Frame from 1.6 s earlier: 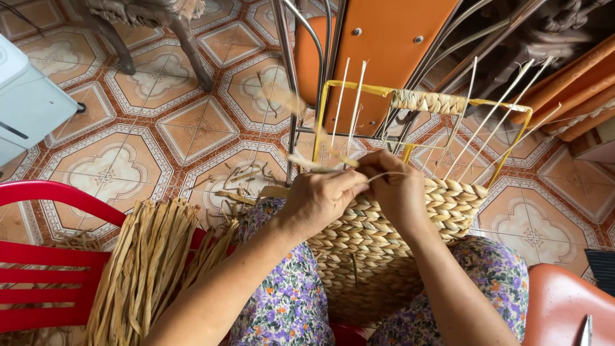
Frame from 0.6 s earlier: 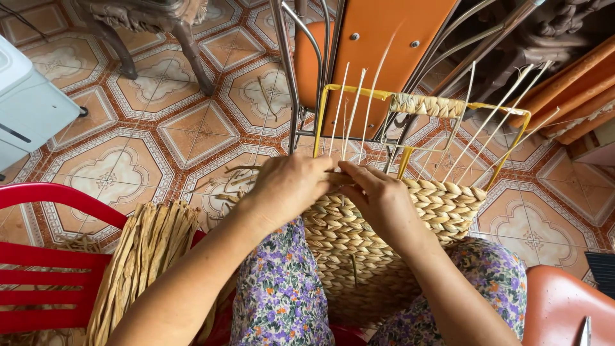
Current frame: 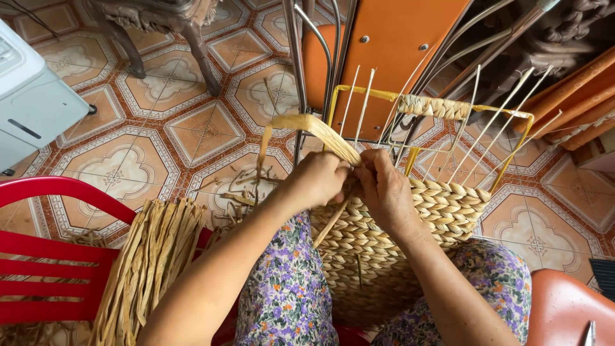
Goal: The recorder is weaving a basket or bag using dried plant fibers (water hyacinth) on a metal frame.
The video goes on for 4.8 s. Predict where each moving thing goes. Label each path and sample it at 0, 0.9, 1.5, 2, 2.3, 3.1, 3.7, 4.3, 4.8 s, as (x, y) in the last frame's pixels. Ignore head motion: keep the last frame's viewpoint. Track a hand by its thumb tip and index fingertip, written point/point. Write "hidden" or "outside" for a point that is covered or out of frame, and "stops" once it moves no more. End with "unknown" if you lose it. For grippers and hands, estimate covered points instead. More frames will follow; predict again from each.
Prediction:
wide dried water hyacinth strand: (309, 125) (322, 174) (340, 176) (324, 147) (342, 142) (318, 189) (304, 175) (314, 145) (310, 105)
thin dried water hyacinth strand: (332, 221) (324, 211) (315, 148) (308, 100) (343, 111) (315, 168) hidden hidden hidden
left hand: (344, 171)/(344, 179) (336, 176)/(318, 132) (331, 197)/(320, 174) (337, 173)/(322, 168) (335, 164)/(333, 162) (305, 176)/(305, 165) (296, 179)/(296, 176) (314, 184)/(309, 172) (312, 144)/(322, 137)
right hand: (362, 168)/(365, 162) (353, 167)/(348, 162) (364, 162)/(363, 157) (342, 165)/(345, 159) (349, 162)/(350, 162) (338, 163)/(341, 159) (316, 181)/(317, 165) (336, 154)/(348, 140) (327, 154)/(330, 151)

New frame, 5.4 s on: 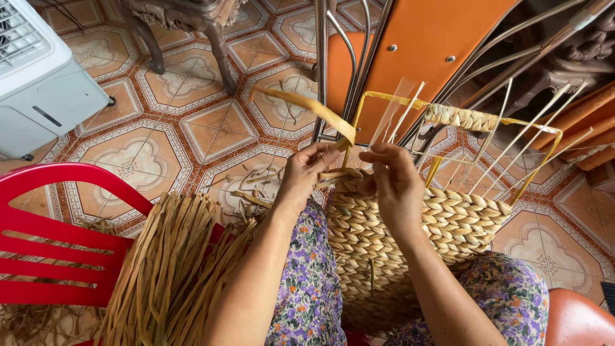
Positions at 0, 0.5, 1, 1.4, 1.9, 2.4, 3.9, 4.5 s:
partly woven basket on yellow metal frame: (408, 233) (406, 232) (410, 235) (406, 235) (412, 236) (418, 236) stops
wide dried water hyacinth strand: (317, 108) (296, 154) (308, 172) (297, 166) (291, 147) (301, 165) (329, 193) (333, 160)
thin dried water hyacinth strand: (338, 174) (301, 163) (286, 195) (302, 185) (288, 167) hidden (389, 190) (389, 187)
left hand: (333, 153)/(332, 152) (261, 140)/(268, 139) (271, 229)/(279, 233) (337, 192)/(335, 191) (328, 165)/(330, 167) (348, 161)/(352, 162) (366, 177)/(360, 175) (357, 166)/(359, 164)
right hand: (376, 164)/(373, 152) (439, 170)/(435, 163) (329, 154)/(330, 153) (326, 163)/(334, 162) (320, 151)/(323, 146) (371, 169)/(369, 159) (360, 198)/(369, 184) (376, 169)/(376, 163)

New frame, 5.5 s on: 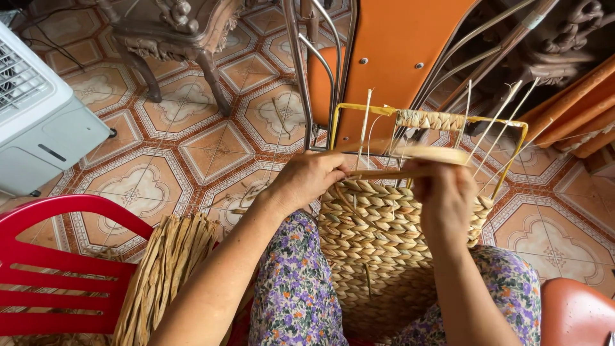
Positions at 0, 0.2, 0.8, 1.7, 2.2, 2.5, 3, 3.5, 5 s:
partly woven basket on yellow metal frame: (398, 236) (399, 234) (397, 235) (395, 235) (395, 234) (397, 234) (398, 236) (396, 237) (395, 224)
wide dried water hyacinth strand: (423, 157) (424, 190) (426, 198) (380, 185) (440, 222) (440, 222) (440, 222) (372, 200) (369, 194)
thin dried water hyacinth strand: (346, 200) (346, 200) (346, 200) (370, 168) (355, 170) (362, 162) (370, 157) (363, 175) hidden
left hand: (346, 174)/(346, 168) (343, 169)/(350, 164) (336, 173)/(336, 170) (350, 176)/(349, 173) (344, 172)/(344, 167) (346, 171)/(343, 164) (346, 170)/(344, 166) (355, 175)/(352, 175) (319, 185)/(322, 175)
right hand: (430, 161)/(419, 162) (492, 188)/(462, 187) (375, 197)/(374, 190) (390, 177)/(389, 171) (368, 177)/(367, 171) (383, 168)/(378, 157) (369, 172)/(366, 165) (382, 191)/(374, 184) (392, 185)/(392, 182)

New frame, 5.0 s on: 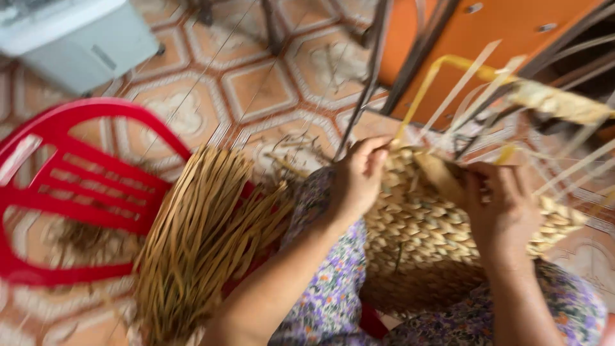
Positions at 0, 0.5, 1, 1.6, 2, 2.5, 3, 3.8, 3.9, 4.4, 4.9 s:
wide dried water hyacinth strand: (444, 178) (471, 196) (471, 196) (471, 196) (471, 196) (471, 196) (471, 196) (463, 175) (465, 172) (490, 171) outside
long dried water hyacinth strand: hidden hidden (202, 191) (413, 250) (443, 272) (456, 249) outside (449, 147) (447, 145) (452, 151) (485, 151)
left hand: (387, 153)/(393, 143) (220, 188)/(213, 186) (209, 192)/(208, 191) (384, 292)/(385, 294) (400, 309)/(394, 313) (421, 290)/(426, 291) (438, 232)/(444, 217) (432, 156)/(436, 149) (431, 157)/(433, 152) (439, 142)/(434, 136) (454, 156)/(453, 153)

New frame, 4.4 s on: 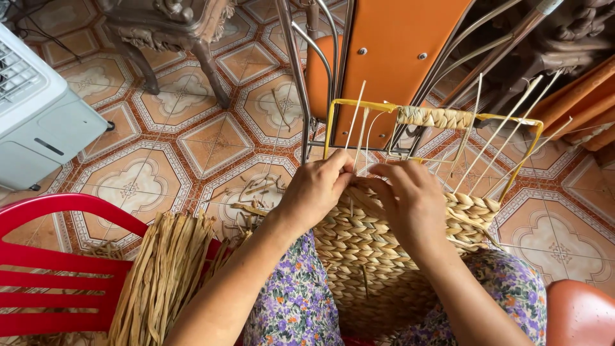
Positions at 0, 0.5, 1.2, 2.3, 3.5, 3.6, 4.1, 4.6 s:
wide dried water hyacinth strand: (370, 204) (434, 243) (434, 243) (434, 243) (434, 243) (434, 243) (434, 243) (402, 207)
long dried water hyacinth strand: (363, 180) (387, 175) (446, 179) (452, 191) (386, 248) (428, 232) (483, 196) (468, 223)
left hand: (353, 174)/(346, 170) (368, 183)/(367, 180) (353, 185)/(356, 176) (367, 176)/(368, 174) (366, 182)/(374, 184) (367, 183)/(374, 185) (358, 177)/(366, 163) (372, 166)/(369, 161)
right hand: (370, 185)/(375, 173) (400, 176)/(403, 169) (383, 164)/(389, 143) (402, 193)/(394, 180) (417, 321)/(407, 305) (491, 294)/(471, 288) (587, 227)/(554, 222) (391, 216)/(396, 211)

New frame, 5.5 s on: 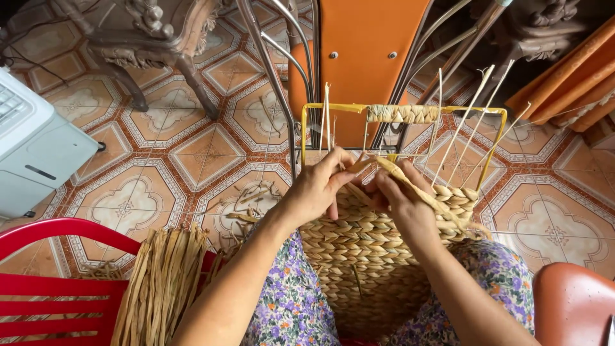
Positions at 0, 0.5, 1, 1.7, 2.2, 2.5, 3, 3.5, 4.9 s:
wide dried water hyacinth strand: (363, 196) (377, 207) (370, 209) (384, 202) (390, 214) (393, 211) (393, 211) (399, 188) (436, 157)
long dried water hyacinth strand: (418, 190) (385, 186) (390, 193) (403, 164) (431, 154) (405, 183) (417, 188) (460, 180) (375, 245)
left hand: (352, 176)/(354, 168) (364, 183)/(368, 179) (361, 174)/(358, 166) (367, 182)/(363, 176) (368, 173)/(369, 171) (374, 182)/(378, 180) (357, 178)/(354, 171) (379, 176)/(375, 168) (380, 190)/(374, 180)
right hand: (375, 182)/(371, 180) (382, 190)/(388, 179) (382, 221)/(393, 214) (391, 185)/(394, 179) (411, 188)/(408, 186) (416, 192)/(424, 168) (420, 201)/(434, 191) (390, 199)/(387, 188) (391, 178)/(393, 171)

